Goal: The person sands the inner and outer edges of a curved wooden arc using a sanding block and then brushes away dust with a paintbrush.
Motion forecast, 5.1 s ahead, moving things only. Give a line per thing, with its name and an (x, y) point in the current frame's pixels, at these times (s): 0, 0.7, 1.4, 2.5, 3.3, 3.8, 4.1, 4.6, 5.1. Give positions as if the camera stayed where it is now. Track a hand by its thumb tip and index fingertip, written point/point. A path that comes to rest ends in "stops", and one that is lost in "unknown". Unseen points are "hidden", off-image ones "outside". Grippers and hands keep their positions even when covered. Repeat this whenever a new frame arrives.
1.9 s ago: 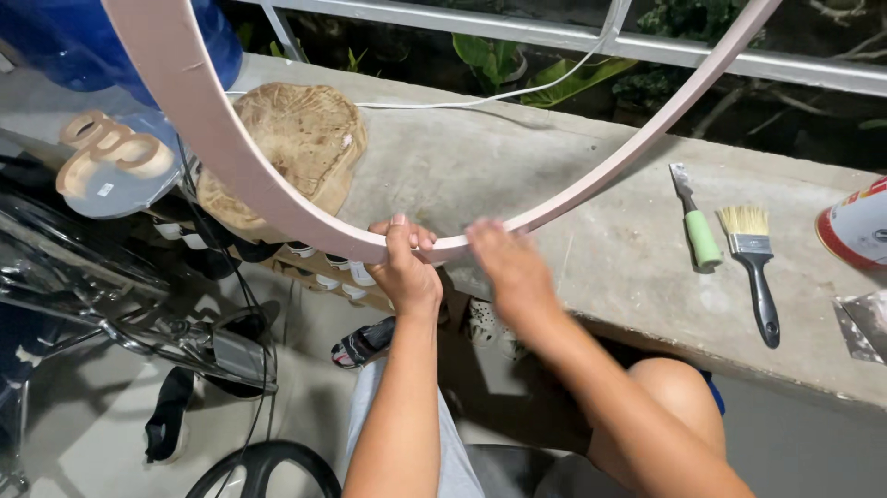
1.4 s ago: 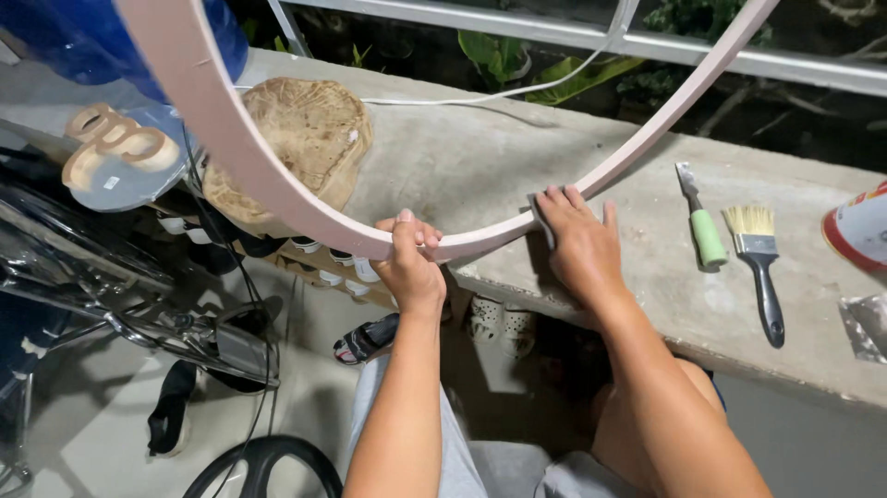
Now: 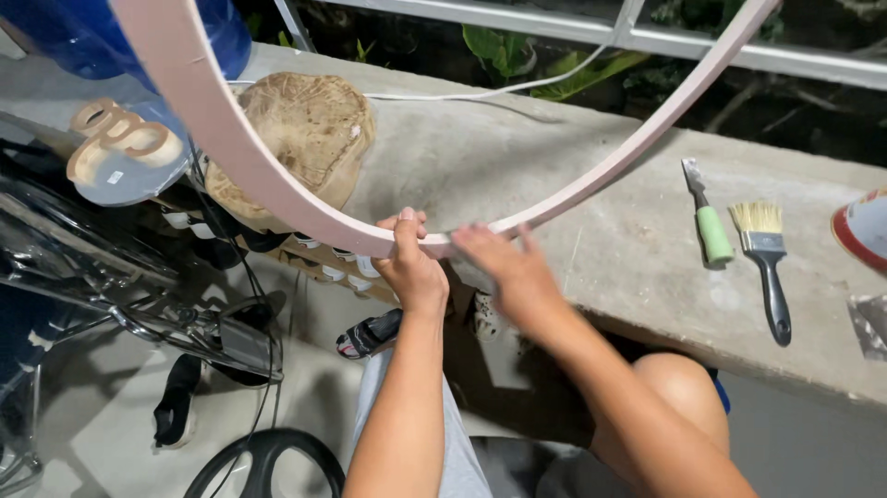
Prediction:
pink curved wooden arc: (438, 245) (457, 241) (452, 242) (457, 240) (467, 229) (480, 225) (458, 227) (468, 240) (456, 242)
small gray sanding pad: hidden (520, 224) hidden (533, 217) (553, 211) (552, 208) (506, 232) (566, 221) (498, 251)
left hand: (406, 212)/(411, 231) (411, 213)/(413, 234) (417, 213)/(419, 236) (415, 216)/(412, 238) (422, 193)/(425, 212) (448, 199)/(450, 210) (401, 197)/(405, 211) (393, 201)/(393, 218) (392, 197)/(395, 217)
right hand: (508, 283)/(456, 236) (550, 252)/(514, 200) (505, 254)/(473, 221) (535, 230)/(529, 190) (573, 237)/(559, 187) (569, 235)/(555, 185) (534, 260)/(504, 206) (582, 243)/(568, 200) (532, 287)/(492, 232)

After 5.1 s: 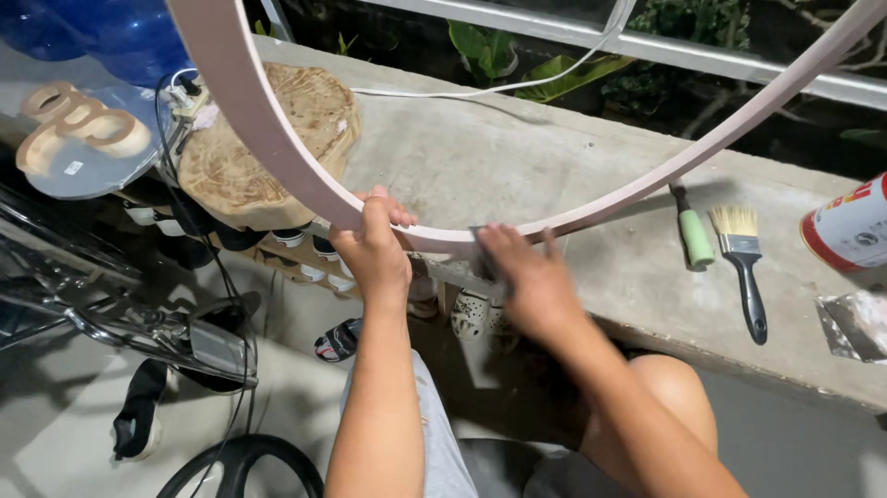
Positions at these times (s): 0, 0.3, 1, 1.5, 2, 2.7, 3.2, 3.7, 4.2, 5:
pink curved wooden arc: (449, 241) (451, 238) (483, 238) (480, 238) (482, 240) (491, 242) (483, 239) (490, 236) (491, 236) (480, 235)
small gray sanding pad: (486, 252) (494, 252) (507, 249) (537, 244) (562, 233) (579, 222) (506, 243) (594, 219) (540, 251) (525, 247)
left hand: (385, 194)/(387, 214) (381, 187)/(386, 207) (446, 214)/(434, 219) (440, 217)/(430, 219) (445, 218)/(437, 223) (450, 223)/(441, 228) (448, 219)/(440, 226) (451, 217)/(442, 226) (451, 215)/(443, 222) (445, 214)/(450, 221)
right hand: (519, 288)/(481, 232) (522, 291)/(492, 231) (542, 275)/(506, 221) (546, 280)/(527, 219) (593, 248)/(562, 202) (602, 253)/(584, 200) (534, 267)/(502, 230) (616, 241)/(590, 191) (563, 265)/(538, 207) (553, 271)/(519, 223)

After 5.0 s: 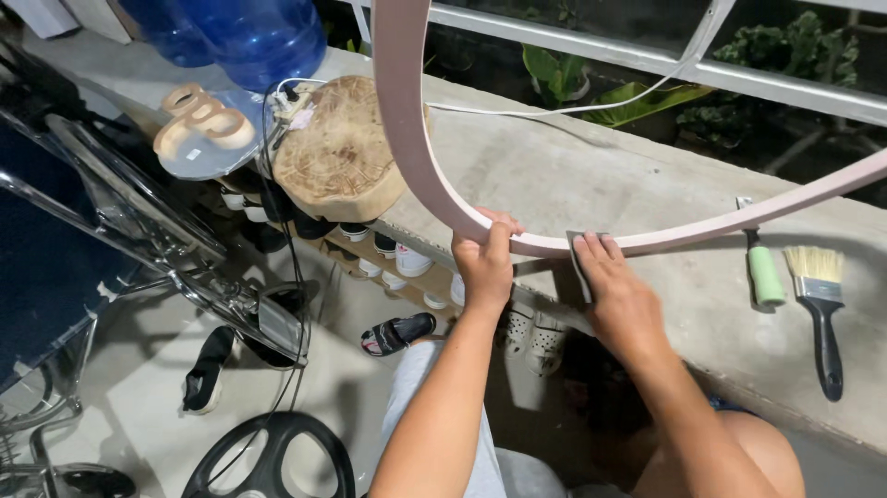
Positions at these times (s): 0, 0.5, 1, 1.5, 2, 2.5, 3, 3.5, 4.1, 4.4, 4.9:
pink curved wooden arc: (535, 245) (535, 247) (527, 245) (521, 243) (529, 245) (534, 240) (553, 238) (548, 244) (529, 245) (522, 247) (529, 250)
small gray sanding pad: (579, 264) (657, 242) (602, 255) (596, 270) (664, 248) (604, 254) (620, 257) (625, 254) (572, 256) (540, 261) (592, 274)
left hand: (505, 221)/(508, 229) (499, 220)/(495, 226) (478, 204)/(473, 209) (472, 202)/(466, 205) (478, 200)/(470, 201) (489, 189)/(472, 182) (501, 198)/(502, 207) (502, 201)/(502, 213) (491, 208)/(488, 213) (493, 207)/(484, 206) (486, 210)/(478, 205)
right hand: (605, 292)/(576, 240) (674, 286)/(657, 217) (626, 274)/(604, 221) (615, 282)/(591, 242) (683, 275)/(674, 223) (622, 299)/(604, 235) (634, 284)/(617, 225) (640, 276)/(622, 226) (587, 281)/(559, 234) (557, 287)/(515, 226) (601, 299)/(585, 247)

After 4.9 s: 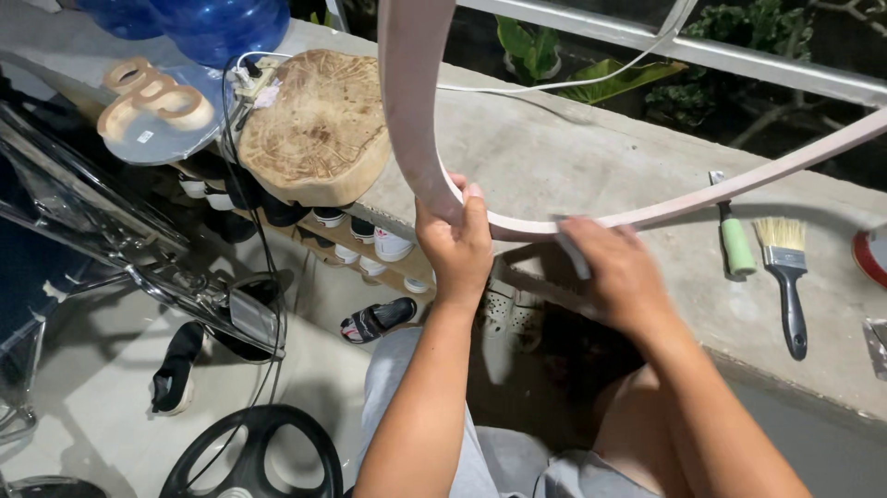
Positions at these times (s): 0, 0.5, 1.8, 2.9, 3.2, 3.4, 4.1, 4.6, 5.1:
pink curved wooden arc: (516, 230) (509, 231) (510, 230) (514, 230) (502, 228) (495, 229) (511, 225) (514, 225) (506, 223)
small gray sanding pad: (574, 252) (521, 256) (574, 240) (562, 253) (526, 243) (524, 250) (612, 241) (593, 247) (561, 241)
left hand: (470, 190)/(461, 184) (479, 193)/(467, 185) (463, 195)/(452, 192) (458, 191)/(449, 188) (458, 188)/(447, 186) (455, 191)/(444, 190) (456, 187)/(446, 192) (465, 188)/(452, 190) (455, 181)/(443, 181)
right hand: (583, 276)/(567, 226) (535, 279)/(500, 215) (592, 247)/(556, 202) (581, 252)/(560, 220) (547, 243)/(518, 211) (537, 259)/(513, 221) (616, 258)/(604, 214) (590, 221)/(588, 197) (600, 275)/(564, 211)

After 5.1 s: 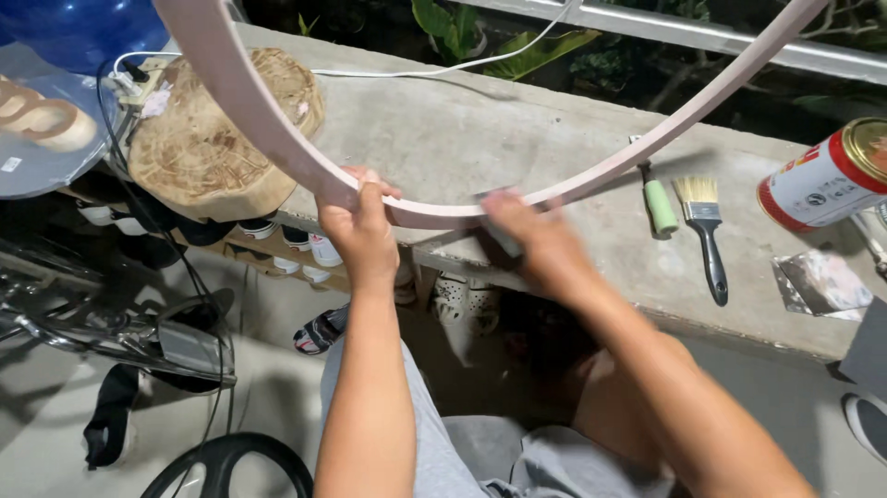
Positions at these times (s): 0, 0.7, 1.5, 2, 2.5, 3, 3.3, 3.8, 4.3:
pink curved wooden arc: (435, 216) (386, 199) (411, 206) (416, 208) (404, 209) (399, 210) (390, 212) (395, 211) (399, 211)
small gray sanding pad: (499, 224) (423, 217) (507, 173) (526, 177) (496, 183) (535, 173) (573, 199) (583, 203) (583, 203)
black-handled paintbrush: (704, 228) (704, 228) (704, 228) (704, 228) (704, 228) (704, 228) (704, 228) (721, 214) (538, 194)
left hand: (375, 178)/(361, 180) (328, 157)/(319, 160) (322, 169)/(310, 168) (330, 176)/(310, 176) (327, 178)/(306, 180) (338, 188)/(314, 186) (332, 189)/(308, 189) (331, 194)/(310, 193) (335, 187)/(310, 195)
right hand: (539, 254)/(496, 194) (455, 249)/(410, 188) (513, 200)/(501, 162) (541, 221)/(521, 161) (523, 217)/(493, 164) (562, 196)/(544, 148) (553, 224)/(579, 163) (719, 239)/(725, 216) (546, 227)/(539, 182)

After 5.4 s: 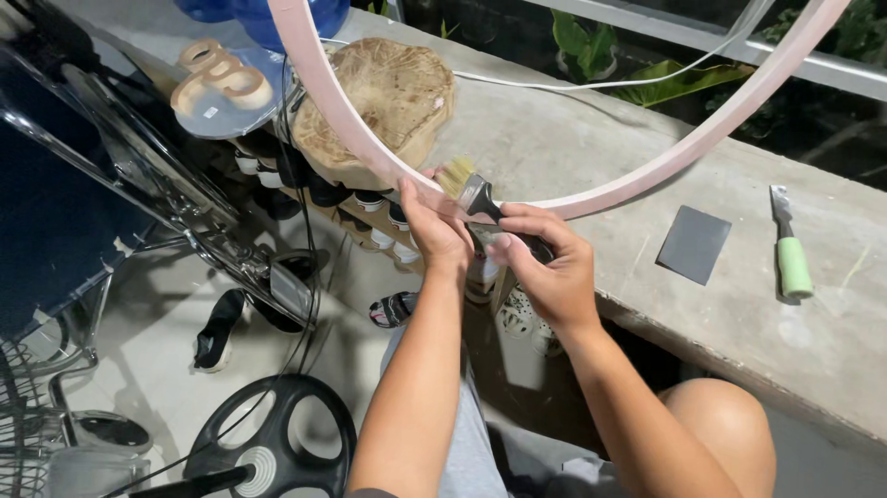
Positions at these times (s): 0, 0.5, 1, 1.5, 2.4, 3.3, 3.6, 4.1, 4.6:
pink curved wooden arc: (516, 212) (488, 214) (489, 219) (450, 207) (489, 218) (503, 217) (507, 219) (507, 219) (479, 218)
black-handled paintbrush: (484, 205) (489, 177) (564, 189) (456, 205) (609, 238) (676, 207) (729, 186) (754, 165) (522, 203)
left hand: (405, 179)/(436, 172) (384, 187)/(423, 167) (391, 185)/(439, 170) (384, 199)/(441, 171) (398, 187)/(438, 175) (408, 177)/(438, 178) (412, 178)/(441, 182) (412, 179)/(440, 181) (374, 205)/(424, 162)
right hand: (502, 234)/(502, 222) (519, 203)/(519, 183) (564, 199)/(553, 189) (462, 209)/(461, 190) (608, 228)/(606, 231) (670, 209)/(672, 200) (724, 188)/(726, 177) (751, 168)/(752, 158) (549, 187)/(542, 191)

